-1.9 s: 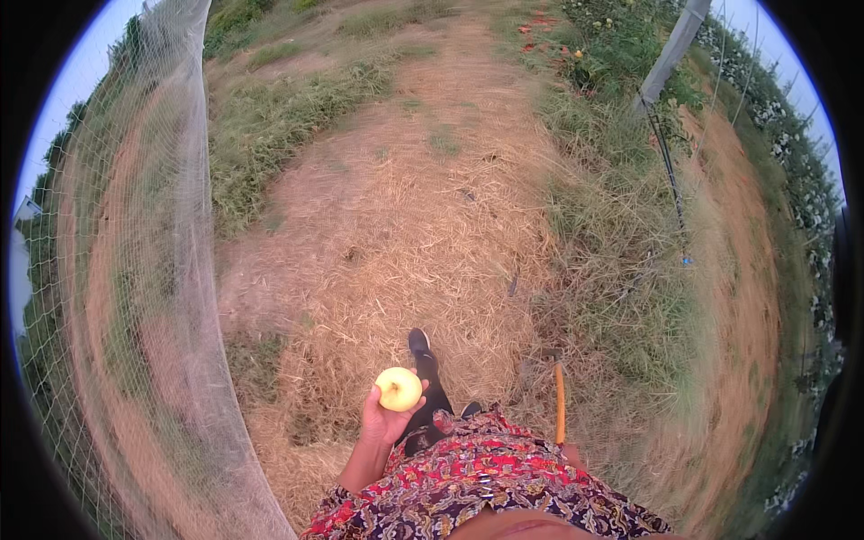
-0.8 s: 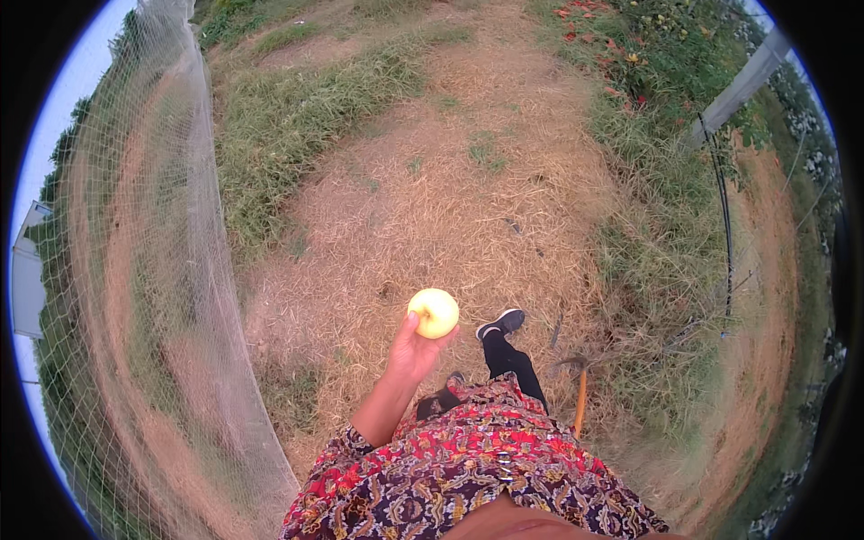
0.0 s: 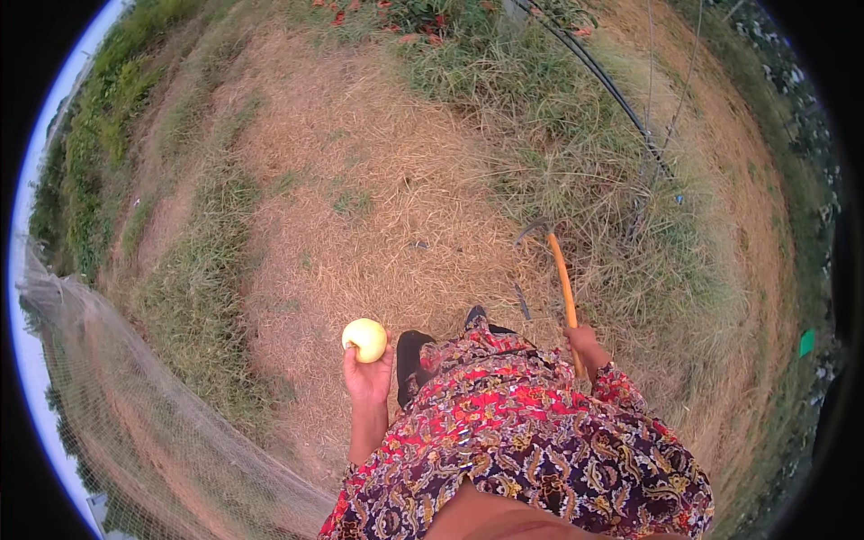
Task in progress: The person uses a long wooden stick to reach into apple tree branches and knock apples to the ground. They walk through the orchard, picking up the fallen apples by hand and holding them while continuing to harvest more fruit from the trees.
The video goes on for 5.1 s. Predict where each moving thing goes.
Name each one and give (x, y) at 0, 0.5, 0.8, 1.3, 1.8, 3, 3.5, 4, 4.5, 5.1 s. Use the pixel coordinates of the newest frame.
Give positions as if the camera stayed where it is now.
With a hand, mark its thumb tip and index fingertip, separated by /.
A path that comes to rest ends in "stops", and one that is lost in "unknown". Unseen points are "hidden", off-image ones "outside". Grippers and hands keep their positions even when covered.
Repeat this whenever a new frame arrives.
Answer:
yellow apple: (365, 340) (392, 288) (370, 259) (379, 253) (414, 208) (401, 206) (404, 209) (397, 208) (396, 218) (413, 219)
long wooden-handled sickle: (568, 297) (569, 329) (564, 300) (550, 197) (520, 73) (511, 106) (521, 89) (464, 139) (492, 110) (537, 89)
left hand: (350, 346)/(361, 328) (378, 282)/(393, 278) (359, 251)/(370, 251) (377, 244)/(375, 247) (417, 208)/(407, 202) (402, 210)/(399, 199) (406, 214)/(402, 202) (398, 212)/(395, 200) (397, 223)/(394, 210) (415, 223)/(411, 213)
right hand: (565, 333)/(567, 338) (557, 368)/(560, 373) (544, 340)/(545, 346) (540, 250)/(542, 251) (538, 99)/(545, 96) (500, 136)/(503, 141) (513, 106)/(518, 109) (450, 156)/(457, 163) (480, 140)/(488, 143) (534, 103)/(539, 108)

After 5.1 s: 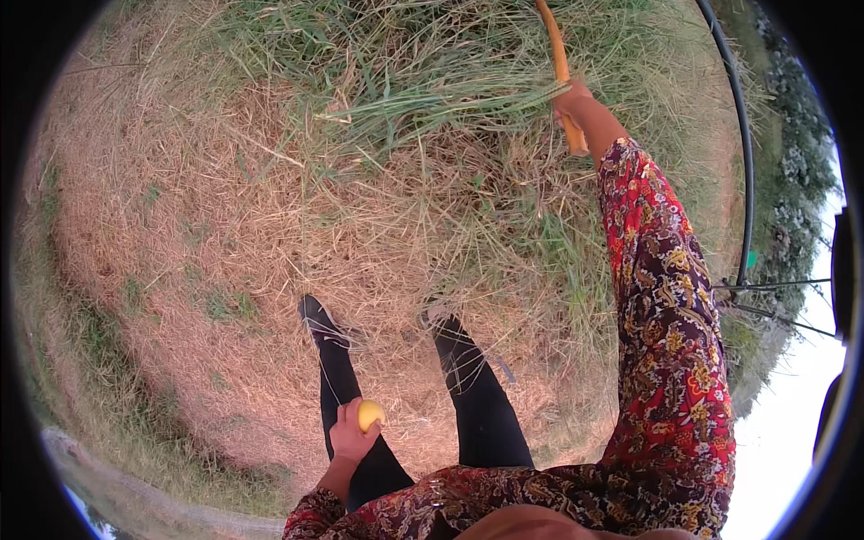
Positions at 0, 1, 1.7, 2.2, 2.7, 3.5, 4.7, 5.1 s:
yellow apple: (370, 416) (325, 393) (311, 435) (157, 432) (200, 452) (227, 448) (204, 445) (238, 472)
long wooden-handled sickle: (559, 57) (535, 187) (547, 173) (463, 507) (526, 376) (568, 229) (628, 120) (550, 152)
left hand: (377, 423)/(359, 401) (334, 403)/(313, 376) (316, 444)/(294, 411) (164, 443)/(143, 410) (203, 459)/(183, 428) (229, 455)/(213, 426) (206, 449)/(191, 418) (237, 473)/(224, 451)
right hand: (552, 92)/(559, 101) (518, 253)/(529, 252) (527, 229)/(533, 230) outside (482, 470)/(500, 461) (544, 305)/(554, 299) (599, 207)/(607, 209) (529, 193)/(535, 197)

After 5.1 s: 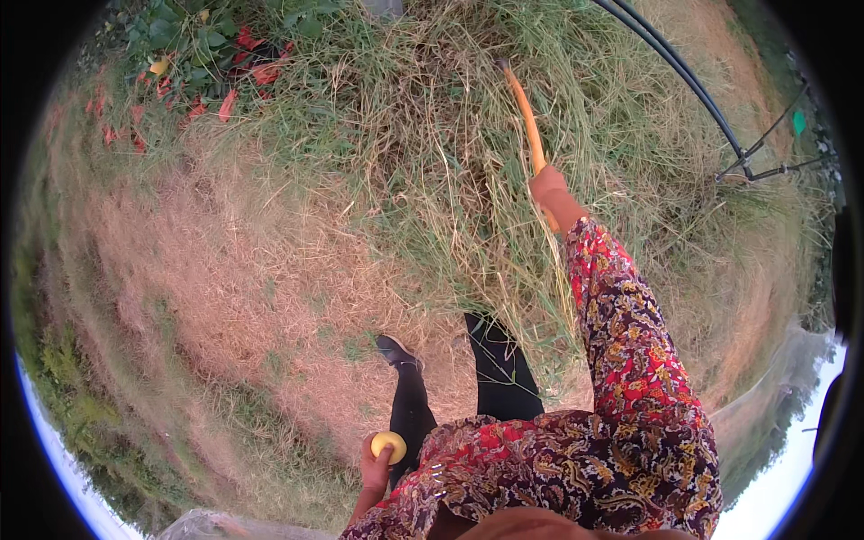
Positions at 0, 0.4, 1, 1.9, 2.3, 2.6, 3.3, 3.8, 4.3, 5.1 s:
yellow apple: (389, 447) (344, 431) (340, 439) (331, 431) (315, 449) (349, 447) (384, 455) (336, 459) (344, 474) (341, 478)
long wooden-handled sickle: (533, 139) (605, 348) (589, 331) (563, 316) (559, 386) (572, 238) (615, 353) (593, 371) (532, 463) (537, 433)
left hand: (388, 446)/(377, 434) (348, 434)/(336, 415) (340, 439)/(330, 422) (333, 434)/(322, 415) (315, 448)/(307, 434) (347, 446)/(338, 432) (382, 455)/(374, 438) (333, 462)/(324, 446) (344, 480)/(332, 458) (337, 483)/(328, 464)
right hand: (533, 178)/(541, 177) (592, 415)/(603, 411) (576, 415)/(589, 411) (551, 376)/(565, 369) (549, 456)/(561, 452) (599, 339)/(614, 328) (610, 424)/(620, 418) (581, 413)/(588, 407) (522, 496)/(534, 489) (524, 467)/(533, 459)

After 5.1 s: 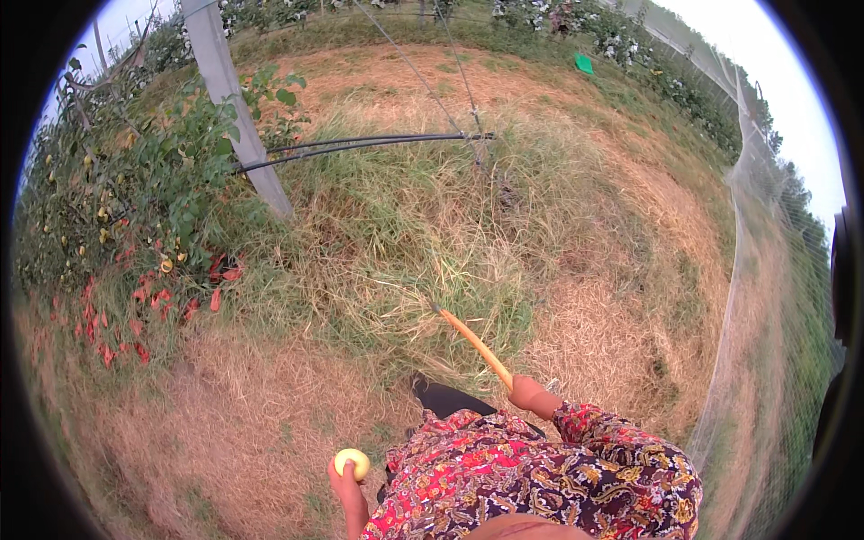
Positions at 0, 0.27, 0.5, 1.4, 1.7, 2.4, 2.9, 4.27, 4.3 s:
yellow apple: (352, 464) (354, 462) (356, 459) (368, 469) (369, 472) (374, 471) (374, 476) (337, 445) (336, 444)
long wooden-handled sickle: (489, 356) (490, 356) (492, 359) (491, 353) (491, 354) (490, 356) (493, 358) (427, 287) (422, 281)
left hand: (347, 463)/(338, 456) (349, 459)/(341, 453) (352, 456)/(343, 449) (349, 468)/(359, 462) (347, 470)/(362, 463) (365, 477)/(361, 461) (367, 481)/(361, 464) (332, 436)/(328, 435) (332, 436)/(326, 436)
right hand: (511, 392)/(516, 386) (514, 392)/(519, 386) (513, 395)/(518, 388) (519, 395)/(524, 385) (514, 393)/(520, 387) (511, 396)/(517, 390) (512, 395)/(517, 389) (450, 338)/(457, 334) (445, 332)/(452, 328)

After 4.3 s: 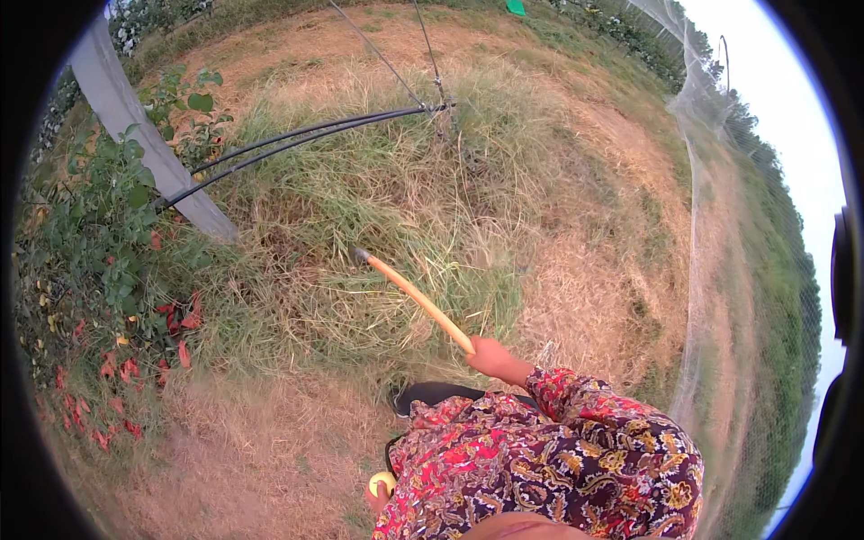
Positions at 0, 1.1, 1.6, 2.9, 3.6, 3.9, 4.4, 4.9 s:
yellow apple: (382, 485) (364, 461) (364, 460) (376, 464) (370, 466) (367, 466) (373, 468) (374, 468)
long wooden-handled sickle: (428, 305) (358, 334) (355, 370) (315, 396) (249, 392) (281, 384) (281, 378) (304, 314)
left hand: (376, 480)/(367, 478) (367, 459)/(350, 456) (370, 462)/(352, 452) (381, 466)/(366, 460) (376, 467)/(361, 461) (372, 467)/(357, 462) (377, 469)/(362, 464) (379, 470)/(364, 463)
right hand: (470, 357)/(474, 349) (385, 374)/(392, 370) (382, 410)/(389, 408) (327, 415)/(333, 410) (259, 409)/(264, 408) (307, 406)/(309, 403) (293, 403)/(298, 401) (329, 352)/(334, 348)

